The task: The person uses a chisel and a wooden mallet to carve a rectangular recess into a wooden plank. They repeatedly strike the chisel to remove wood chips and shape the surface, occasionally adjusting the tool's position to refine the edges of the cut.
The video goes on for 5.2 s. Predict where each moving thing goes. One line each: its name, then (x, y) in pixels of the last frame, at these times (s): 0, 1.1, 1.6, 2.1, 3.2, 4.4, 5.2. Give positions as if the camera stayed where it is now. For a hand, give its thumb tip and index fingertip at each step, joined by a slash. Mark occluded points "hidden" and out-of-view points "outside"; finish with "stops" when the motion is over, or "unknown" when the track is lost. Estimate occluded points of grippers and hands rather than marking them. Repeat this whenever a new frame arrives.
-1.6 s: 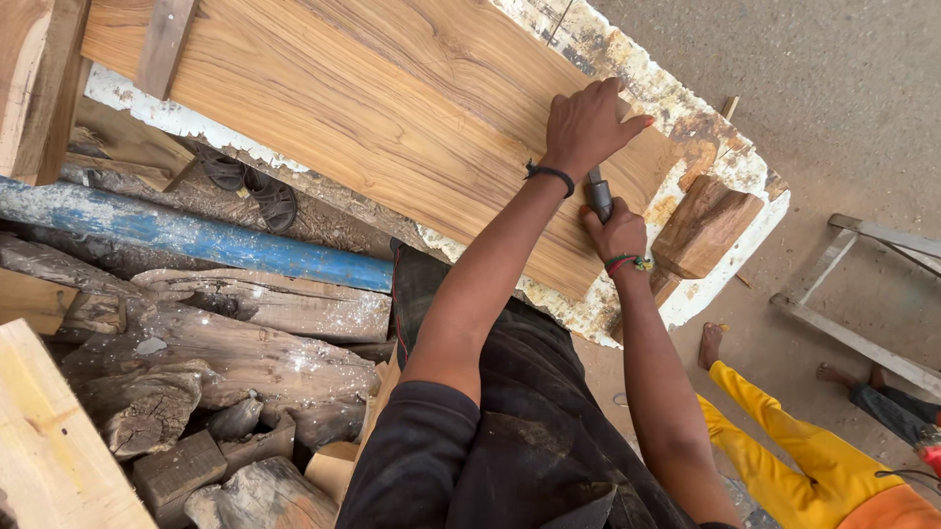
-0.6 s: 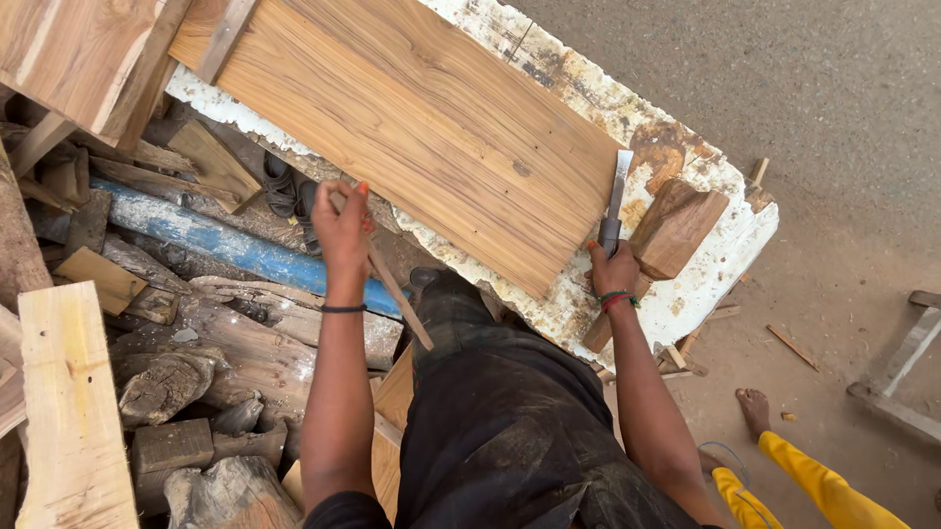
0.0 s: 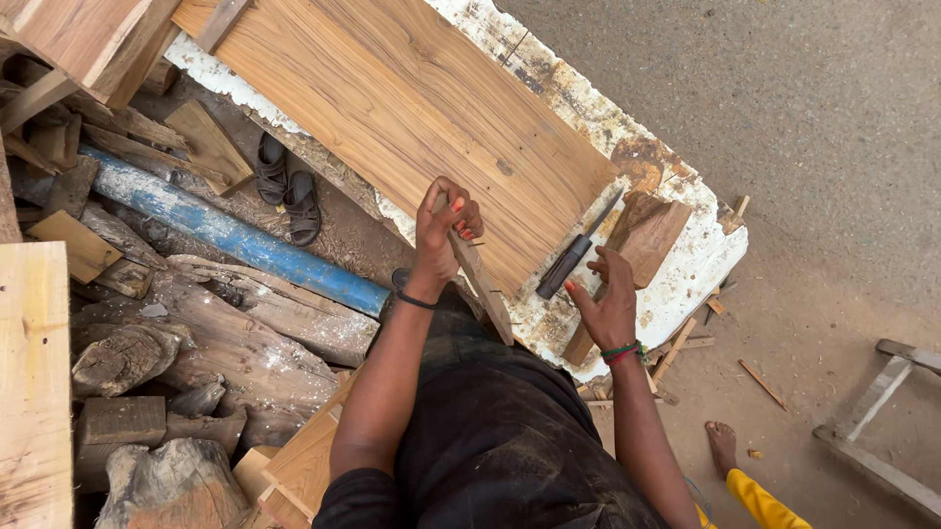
dark-handled chisel: (579, 245) (579, 245) (579, 245) (565, 247) (577, 244) (511, 192) (527, 197)
wooden mallet: (632, 267) (632, 267) (632, 267) (632, 267) (632, 267) (632, 267) (695, 314)
wooden plank with nailed batten: (404, 118) (404, 118) (404, 118) (440, 154) (435, 160) (477, 205) (477, 204)
left hand: (460, 197)/(450, 206) (441, 277)/(431, 266) (439, 275)/(432, 270) (297, 69)/(263, 46) (291, 86)/(268, 80) (333, 178)/(305, 166) (538, 233)/(538, 233)
right hand: (564, 281)/(596, 246) (763, 361)/(767, 368) (574, 278)/(585, 273) (563, 255)/(574, 271) (572, 267)/(584, 286) (515, 219)/(533, 224) (658, 323)/(678, 329)

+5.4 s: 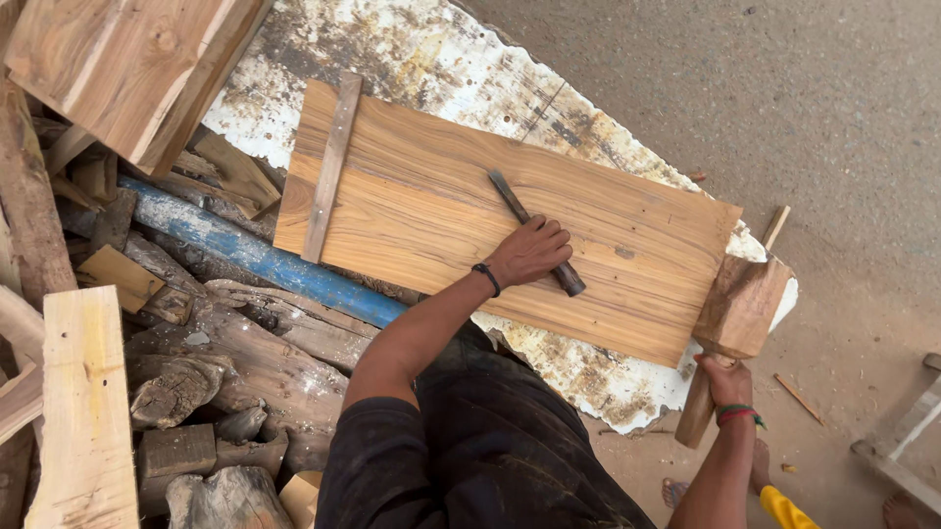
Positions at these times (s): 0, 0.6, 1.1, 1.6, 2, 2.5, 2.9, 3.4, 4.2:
dark-handled chisel: (535, 234) (475, 229) (426, 166) (434, 134) (397, 156) (401, 148) (405, 135) (406, 129) (404, 120)
wooden mallet: (731, 335) (770, 375) (639, 280) (636, 274) (602, 247) (606, 238) (601, 236) (614, 224) (614, 225)
left hand: (558, 256)/(556, 253) (508, 228)/(509, 220) (474, 190)/(469, 148) (472, 145)/(470, 132) (440, 166)/(428, 140) (445, 161)/(433, 138) (449, 149)/(438, 130) (449, 151)/(439, 128) (451, 136)/(438, 113)
right hand: (695, 350)/(704, 352) (735, 360)/(745, 358) (592, 281)/(600, 282) (582, 279)/(584, 280) (556, 252)/(557, 250) (550, 247)/(563, 247) (548, 240)/(570, 236) (574, 203)/(604, 218) (581, 198)/(620, 212)

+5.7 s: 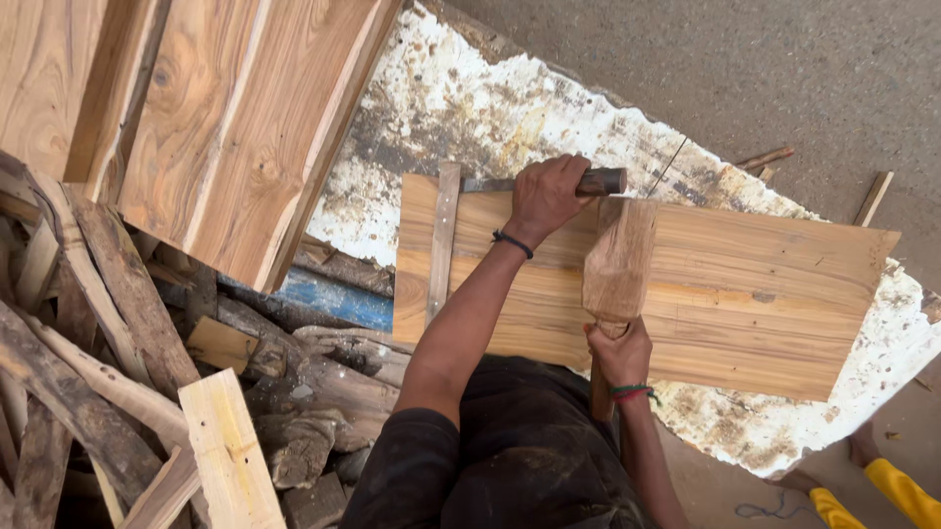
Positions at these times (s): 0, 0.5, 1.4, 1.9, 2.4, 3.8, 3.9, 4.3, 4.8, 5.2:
dark-handled chisel: (544, 184) (546, 187) (560, 193) (547, 197) (545, 184) (521, 184) (521, 180) (518, 201) (490, 189) (490, 189)
wooden mallet: (615, 294) (856, 340) (835, 322) (887, 373) (651, 259) (850, 343) (857, 346) (759, 259) (698, 256) (657, 254)
wooden plank with nailed batten: (635, 285) (635, 285) (635, 285) (635, 285) (635, 285) (635, 285) (635, 285) (635, 285) (614, 265) (608, 254)
left hand: (602, 188)/(590, 173) (609, 201)/(599, 180) (598, 203)/(593, 184) (591, 213)/(583, 192) (597, 214)/(596, 180) (599, 212)/(587, 169) (599, 212)/(588, 169) (588, 215)/(575, 150) (366, 267)/(366, 266) (387, 259)/(390, 271)
right hand: (596, 320)/(615, 306) (870, 320)/(890, 320) (714, 330)/(762, 312) (809, 352)/(830, 356) (623, 312)/(626, 295) unknown

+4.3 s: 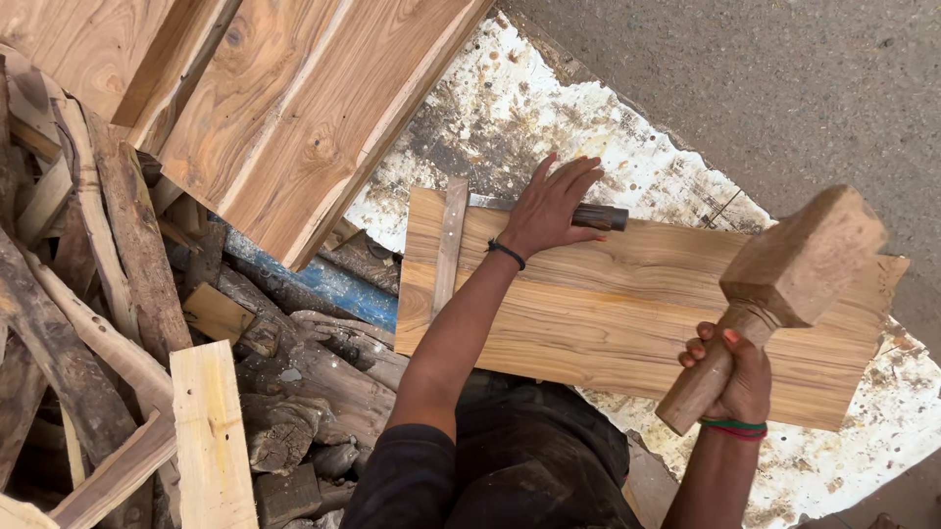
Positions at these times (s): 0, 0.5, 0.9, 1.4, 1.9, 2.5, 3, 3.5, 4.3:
dark-handled chisel: (550, 212) (527, 197) (527, 197) (527, 197) (527, 197) (527, 197) (515, 210) (481, 243) (492, 310)
wooden mallet: (772, 291) (711, 283) (670, 278) outside (710, 268) (693, 309) (614, 321) stops
wooden plank with nailed batten: (640, 306) (614, 285) (608, 274) (665, 293) (661, 289) (667, 265) stops
left hand: (599, 234)/(592, 170) (369, 266)/(368, 265) (391, 260)/(391, 273) (446, 267)/(437, 268) (451, 275)/(418, 248) (565, 299)/(561, 285) (609, 265)/(599, 228) (609, 262)/(602, 224) (594, 292)/(587, 263)

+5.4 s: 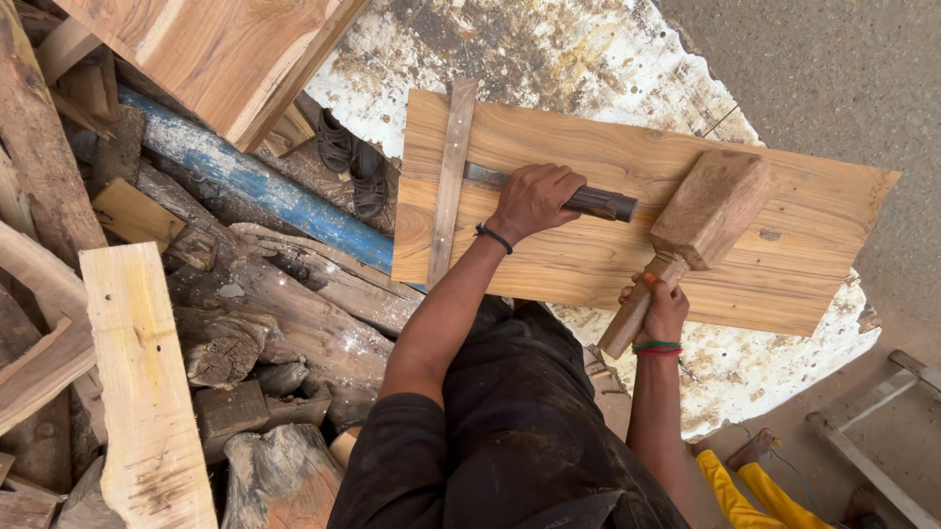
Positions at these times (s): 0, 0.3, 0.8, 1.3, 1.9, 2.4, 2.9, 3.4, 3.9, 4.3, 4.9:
dark-handled chisel: (550, 191) (549, 182) (547, 178) (543, 177) (537, 180) (520, 187) (528, 182) (518, 197) (516, 186) (501, 190) (550, 175)
wooden mallet: (691, 240) (842, 330) (667, 275) (737, 286) (833, 302) (817, 290) (835, 318) (631, 264) (880, 361) (675, 218) (751, 298)
wooden plank with nailed batten: (629, 215) (629, 215) (629, 215) (629, 215) (629, 215) (629, 215) (629, 215) (629, 215) (629, 215) (629, 215) (598, 215)
left hand: (580, 208)/(577, 183) (578, 197)/(577, 175) (573, 195)/(571, 172) (573, 191)/(571, 169) (582, 198)/(572, 151) (559, 152)/(558, 121) (563, 146)/(557, 123) (549, 157)/(543, 134) (552, 149)/(546, 131) (534, 154)/(525, 138) (364, 197)/(377, 201)
right hand: (649, 277)/(648, 273) (754, 319)/(797, 318) (619, 320)/(635, 311) unknown

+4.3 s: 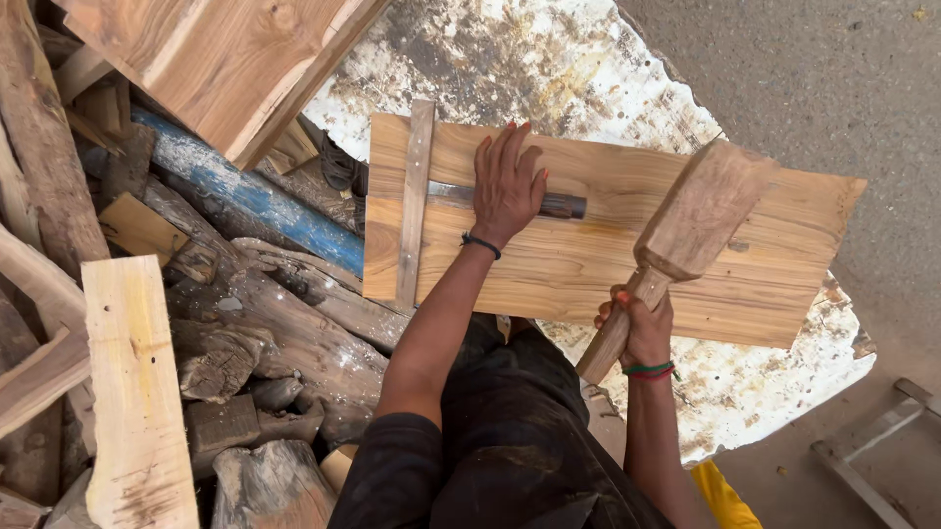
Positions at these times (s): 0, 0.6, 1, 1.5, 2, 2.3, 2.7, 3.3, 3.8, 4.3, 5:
dark-handled chisel: (507, 198) (558, 188) (558, 188) (558, 188) (558, 188) (558, 188) (558, 188) (558, 188) (574, 174) (573, 190) (566, 173)
wooden mallet: (679, 247) (752, 332) (888, 372) (718, 281) (647, 251) (783, 288) (648, 253) (729, 236) stops
wooden plank with nailed batten: (603, 232) (605, 229) (654, 223) (641, 223) (637, 216) (652, 207) (651, 220) (637, 207) stops
left hand: (543, 166)/(535, 148) (370, 193)/(384, 196) (417, 202)/(395, 198) (420, 205)/(389, 195) (419, 202)/(389, 194) (424, 186)/(400, 183) (425, 194)/(401, 190) (438, 208)/(407, 187) (619, 255)/(626, 229) (629, 260)/(624, 226) (620, 260)/(625, 213)
right hand: (629, 305)/(638, 282) (708, 348)/(708, 346) (825, 337)/(820, 340) (677, 320)/(686, 316) (632, 298)/(638, 290) (726, 315)/(727, 311) (625, 306)/(633, 293) (708, 284)/(739, 281) (613, 198)/(635, 173) (606, 225)/(645, 209) (587, 196)/(630, 179)

